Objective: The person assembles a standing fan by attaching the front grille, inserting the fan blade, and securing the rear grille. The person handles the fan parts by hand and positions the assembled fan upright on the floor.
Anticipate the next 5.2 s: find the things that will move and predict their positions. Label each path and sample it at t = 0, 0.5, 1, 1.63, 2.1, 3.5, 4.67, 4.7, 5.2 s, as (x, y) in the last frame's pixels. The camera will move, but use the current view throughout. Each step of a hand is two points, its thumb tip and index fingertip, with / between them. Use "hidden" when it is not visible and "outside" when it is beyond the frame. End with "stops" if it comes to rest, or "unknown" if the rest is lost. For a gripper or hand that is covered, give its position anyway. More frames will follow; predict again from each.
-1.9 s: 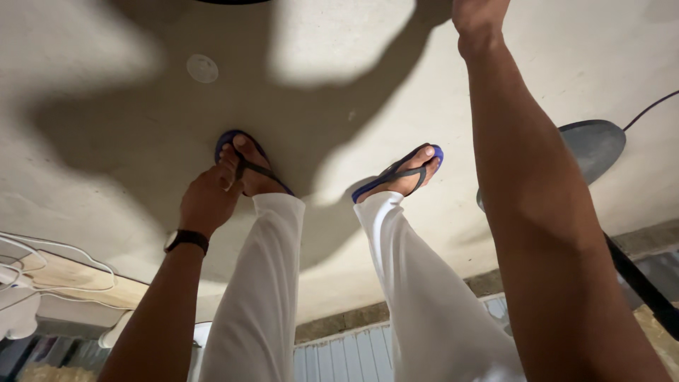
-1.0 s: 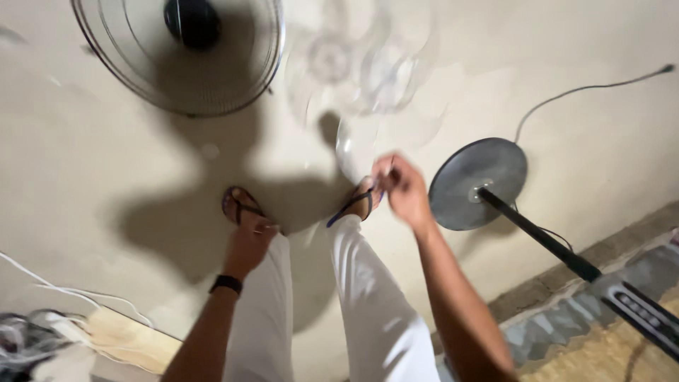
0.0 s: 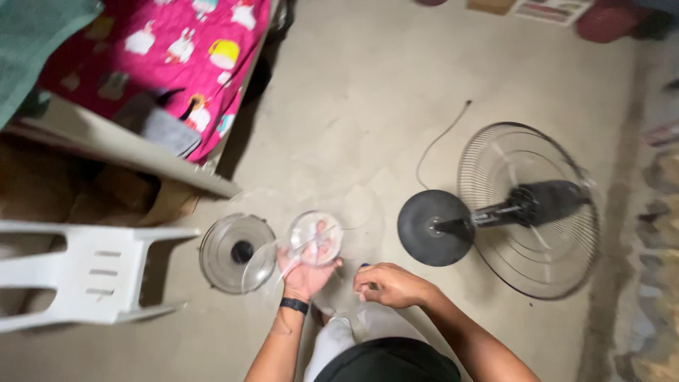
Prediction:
clear plastic fan blade: (315, 238) (349, 261) (368, 261) (369, 227) (388, 230) (436, 223) (485, 231) (486, 231) (480, 232)
black standing fan with rear grille: (520, 209) (520, 209) (520, 209) (520, 209) (520, 209) (520, 209) (520, 209) (520, 209) (508, 226)
left hand: (282, 246)/(324, 221) (314, 250)/(363, 225) (330, 250)/(389, 217) (343, 222)/(380, 197) (369, 226)/(386, 208) (423, 215)/(435, 197) (481, 245)/(476, 202) (481, 246)/(477, 202) (479, 236)/(474, 209)
right hand: (363, 298)/(361, 291) (398, 330)/(393, 309) (396, 328)/(394, 307) (483, 281)/(493, 264) (491, 264)/(485, 264) (513, 232)/(510, 233) (573, 223)/(587, 215) (573, 222)/(587, 215) (558, 227)/(573, 218)

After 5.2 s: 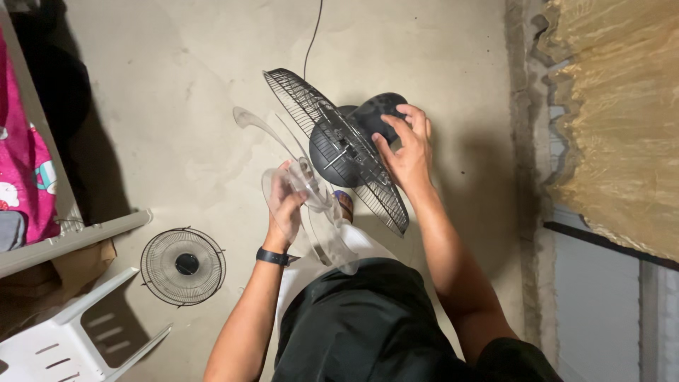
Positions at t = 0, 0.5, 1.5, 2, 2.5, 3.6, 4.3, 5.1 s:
clear plastic fan blade: (306, 185) (305, 178) (312, 179) (311, 178) (313, 178) (318, 166) (325, 164) (371, 143)
black standing fan with rear grille: (354, 140) (356, 138) (355, 137) (353, 139) (351, 142) (343, 146) (345, 148) (398, 115)
left hand: (300, 195)/(292, 159) (313, 182)/(296, 156) (311, 178)/(299, 153) (313, 174)/(305, 157) (319, 173)/(308, 155) (331, 167)/(314, 144) (337, 173)/(312, 143) (342, 181)/(308, 154)
right hand: (376, 136)/(384, 118) (376, 135)/(384, 117) (378, 132)/(387, 114) (380, 133)/(388, 114) (380, 134)/(389, 115) (378, 135)/(387, 117) (378, 135)/(386, 116) (416, 143)/(427, 119)

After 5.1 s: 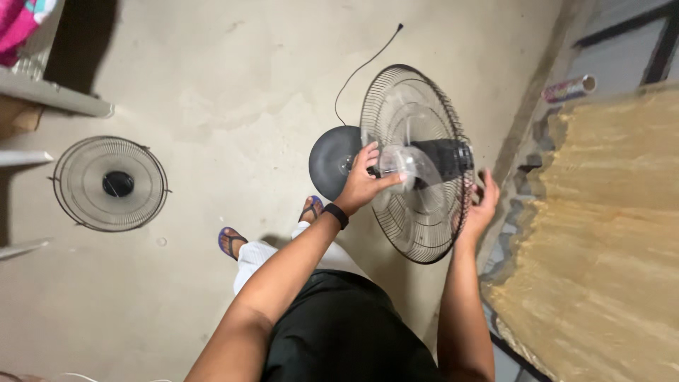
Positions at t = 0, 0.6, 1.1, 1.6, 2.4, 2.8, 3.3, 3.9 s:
clear plastic fan blade: (403, 168) (357, 189) stops
small translucent blade cap nut: (161, 241) (161, 241) hidden hidden (166, 252) (166, 250) (167, 247) (155, 270)
left hand: (401, 179)/(374, 143) (220, 265)/(208, 265) (178, 318)/(167, 320) (189, 282)/(181, 282) (173, 253)/(156, 253) (172, 253)/(158, 255) (180, 250)/(168, 247) (180, 276)/(163, 269)
right hand: (467, 184)/(487, 171) (361, 292)/(361, 282) (289, 236)/(294, 234) (232, 273)/(233, 266) (236, 259)/(240, 255) (229, 260)/(233, 256) (221, 265)/(225, 263) (201, 283)/(200, 278)

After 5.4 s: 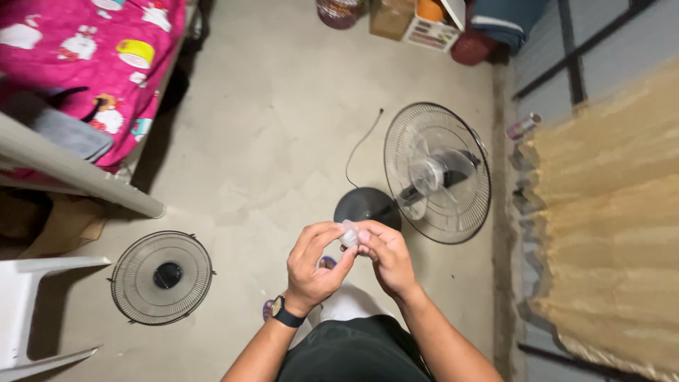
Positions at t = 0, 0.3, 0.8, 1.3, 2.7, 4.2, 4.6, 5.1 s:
small translucent blade cap nut: (349, 236) (372, 224) (383, 193) (382, 193) (389, 192) stops
left hand: (349, 247)/(340, 229) (372, 231)/(366, 210) (383, 195)/(380, 188) (383, 196)/(379, 190) (384, 185)/(383, 190) stops
right hand: (363, 234)/(349, 229) (389, 223)/(377, 219) (507, 168)/(504, 164) (442, 166)/(450, 153) (433, 166)/(440, 154) stops

